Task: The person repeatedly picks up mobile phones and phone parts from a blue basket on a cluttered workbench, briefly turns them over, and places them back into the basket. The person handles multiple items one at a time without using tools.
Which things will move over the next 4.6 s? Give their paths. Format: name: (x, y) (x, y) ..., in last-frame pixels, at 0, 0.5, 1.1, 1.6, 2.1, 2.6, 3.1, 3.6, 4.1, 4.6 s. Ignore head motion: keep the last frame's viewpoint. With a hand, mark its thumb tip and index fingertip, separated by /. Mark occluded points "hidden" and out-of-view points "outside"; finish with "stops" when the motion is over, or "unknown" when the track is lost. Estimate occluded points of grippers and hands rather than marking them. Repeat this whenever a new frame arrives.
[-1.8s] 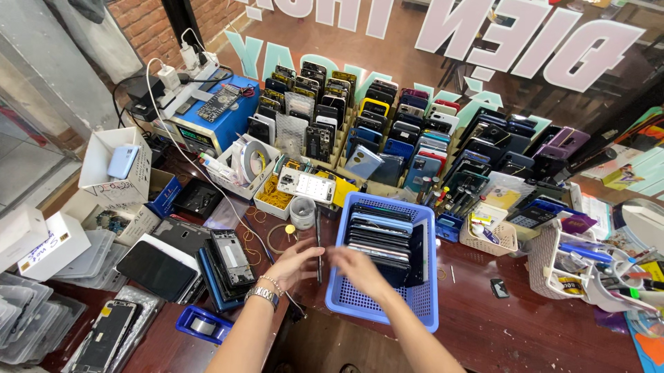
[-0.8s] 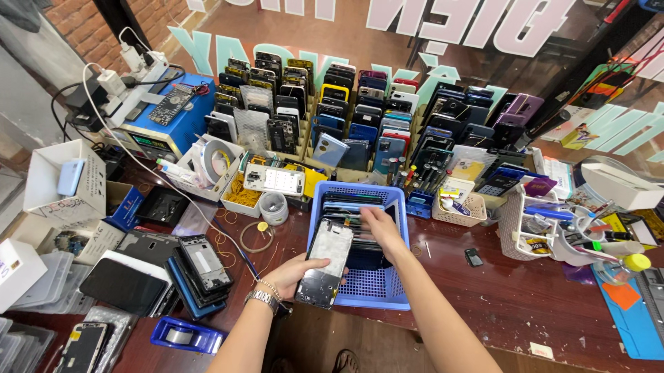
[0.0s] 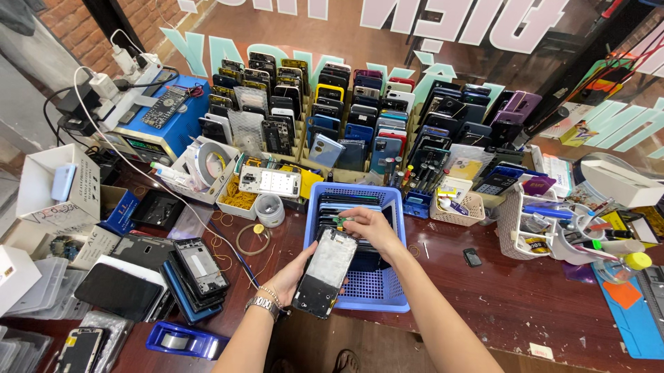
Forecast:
phone screen with silver and black backing: (325, 273) (326, 274) (357, 261) (354, 269) (353, 267) (345, 268) stops
phone frame with grey metal plate: (201, 266) (201, 266) (201, 266) (201, 266) (201, 266) (201, 266) (201, 266) (197, 264) (204, 262) (216, 256)
left hand: (315, 242)/(345, 262) (333, 266)/(341, 268) (351, 268)/(347, 260) (331, 263)/(335, 259) (328, 256)/(335, 246) (325, 262)/(328, 245) (236, 254)/(230, 247) (182, 273)/(180, 271) (187, 273)/(186, 269) (199, 273)/(189, 269)
right hand: (345, 224)/(341, 217) (339, 230)/(336, 228) (375, 260)/(371, 252) (378, 272)/(374, 262) (377, 262)/(372, 253) (354, 258)/(356, 239) (275, 248)/(273, 230) (202, 284)/(206, 269) (202, 287)/(207, 266) (226, 262)/(224, 254)

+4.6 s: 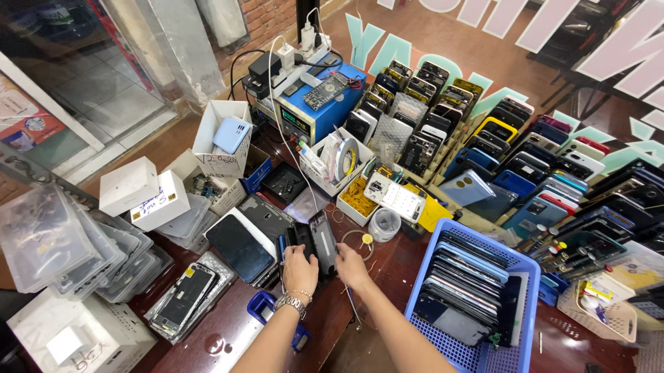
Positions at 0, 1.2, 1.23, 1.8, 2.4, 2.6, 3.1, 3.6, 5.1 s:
phone frame with grey metal plate: (323, 242) (459, 318) (458, 319) (453, 325) (449, 316) stops
black phone screen: (303, 240) (303, 240) (303, 240) (303, 240) (303, 240) (303, 240) (303, 240) (306, 239) (356, 239)
left hand: (312, 256)/(303, 248) (462, 315)/(467, 310) (457, 314)/(464, 310) (446, 311)/(453, 306) (444, 303)/(457, 293) (442, 305)/(459, 294) (435, 289)/(437, 278) (329, 256)/(317, 244) (346, 253)/(353, 245)
right hand: (335, 255)/(334, 245) (503, 328)/(498, 320) (502, 331)/(497, 323) (488, 345)/(494, 323) (484, 330)/(488, 310) (482, 334)/(490, 309) (448, 299)/(460, 286) (354, 278)/(358, 266) (388, 245)/(380, 241)

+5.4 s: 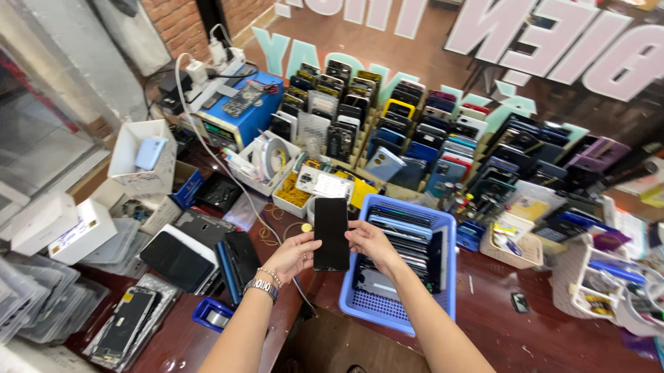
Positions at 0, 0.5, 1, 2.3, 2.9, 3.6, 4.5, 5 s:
black phone screen: (331, 233) (398, 273) (395, 278) hidden hidden hidden hidden hidden
black phone screen: (242, 257) (242, 257) (242, 257) (242, 257) (247, 250) (254, 253) (323, 236) (395, 282)
left hand: (319, 242)/(322, 235) (382, 269)/(388, 262) (374, 272)/(378, 271) (344, 242)/(344, 237) (254, 255)/(239, 246) (254, 258)/(243, 248) (312, 243)/(315, 232) (384, 275)/(391, 267)
right hand: (347, 234)/(344, 227) (418, 263)/(410, 249) (414, 296)/(412, 287) (359, 250)/(363, 238) (278, 261)/(275, 251) (273, 271)/(269, 261) (338, 236)/(336, 225) (423, 276)/(419, 267)

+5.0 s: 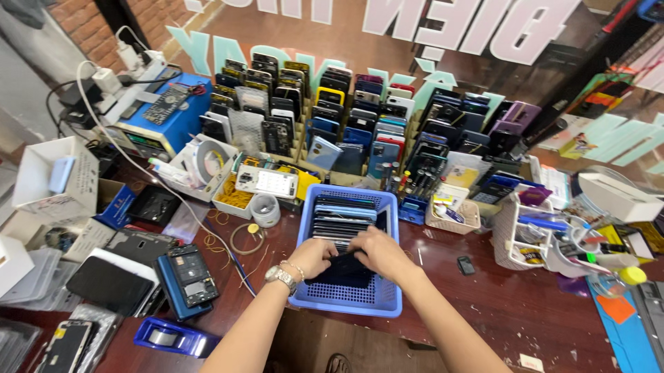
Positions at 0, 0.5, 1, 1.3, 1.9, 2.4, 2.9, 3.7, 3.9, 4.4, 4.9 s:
phone with exposed internals: (192, 276) (192, 276) (192, 276) (192, 276) (188, 269) (205, 267) (231, 253) (316, 259) (335, 263) (344, 274) (341, 277)
left hand: (326, 264)/(333, 255) (328, 272)/(331, 268) (326, 262)/(327, 255) (299, 245)/(298, 242) (193, 270)/(169, 270) (191, 269)/(178, 275) (208, 256)/(209, 254) (313, 249)/(319, 242) (330, 259)/(335, 251) (321, 271)/(328, 269) (321, 263)/(328, 256)
right hand: (358, 258)/(353, 250) (362, 280)/(360, 271) (346, 267)/(347, 254) (306, 252)/(306, 241) (214, 284)/(214, 269) (197, 296)/(205, 277) (230, 263)/(222, 257) (325, 229)/(316, 217) (349, 244)/(347, 240) (364, 281)/(363, 273) (356, 271)/(355, 254)

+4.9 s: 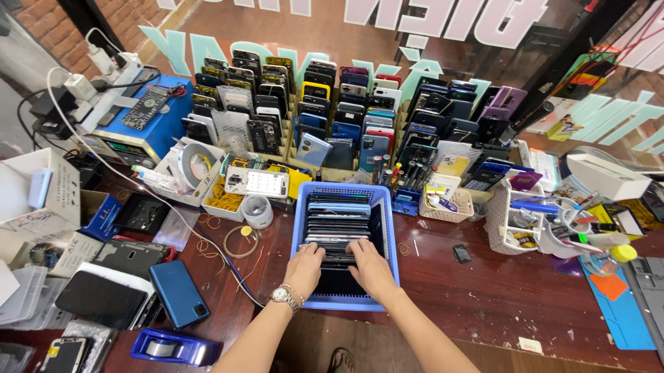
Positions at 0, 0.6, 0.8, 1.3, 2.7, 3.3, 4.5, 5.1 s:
phone with teal blue back cover: (179, 293) (179, 293) (179, 293) (180, 294) (231, 240) (242, 235) (350, 278) (347, 286)
left hand: (316, 262)/(322, 255) (249, 245)/(247, 243) (215, 258)/(213, 257) (173, 302)/(152, 307) (207, 248)/(212, 247) (221, 244)/(226, 241) (333, 277)/(341, 267) (329, 289)/(338, 257)
right hand: (351, 269)/(349, 252) (262, 257)/(258, 242) (235, 271)/(230, 256) (202, 288)/(199, 275) (236, 243)/(237, 229) (249, 240)/(253, 223) (366, 282)/(365, 270) (362, 293)/(366, 266)

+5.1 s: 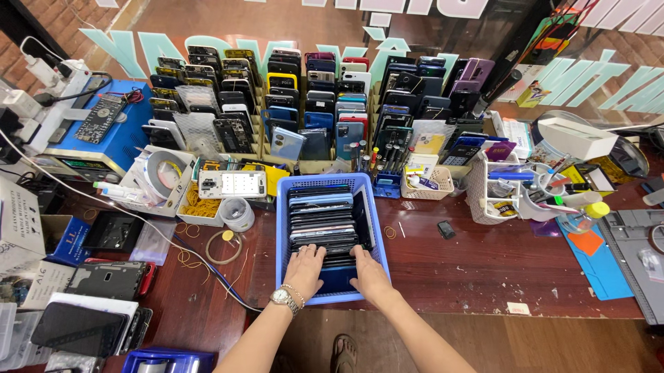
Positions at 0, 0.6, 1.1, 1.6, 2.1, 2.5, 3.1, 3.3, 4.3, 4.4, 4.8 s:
phone with teal blue back cover: (336, 278) (335, 276) (334, 271) (332, 271) (320, 276) (320, 276) (320, 276) (320, 276) hidden hidden hidden
glossy navy smartphone: (79, 331) (79, 331) (79, 331) (79, 331) (79, 331) (79, 331) (65, 339) (87, 329) (75, 308) (91, 298) (171, 269)
left hand: (318, 283)/(323, 250) (316, 282)/(324, 250) (313, 278)/(322, 243) (303, 272)/(319, 248) (321, 263)/(312, 242) (257, 240)/(250, 235) (126, 311)/(106, 314) (90, 340)/(57, 359) (66, 313)/(80, 310) (83, 303)/(98, 297) (148, 277)/(172, 265)
right hand: (352, 282)/(353, 254) (346, 279)/(358, 261) (345, 275)/(357, 257) (344, 277)/(355, 260) (338, 245)/(340, 233) (270, 246)/(270, 235) (167, 292)/(170, 280) (132, 311)/(132, 302) (78, 334)/(82, 313) (91, 319)/(96, 301) (178, 289)/(178, 265)

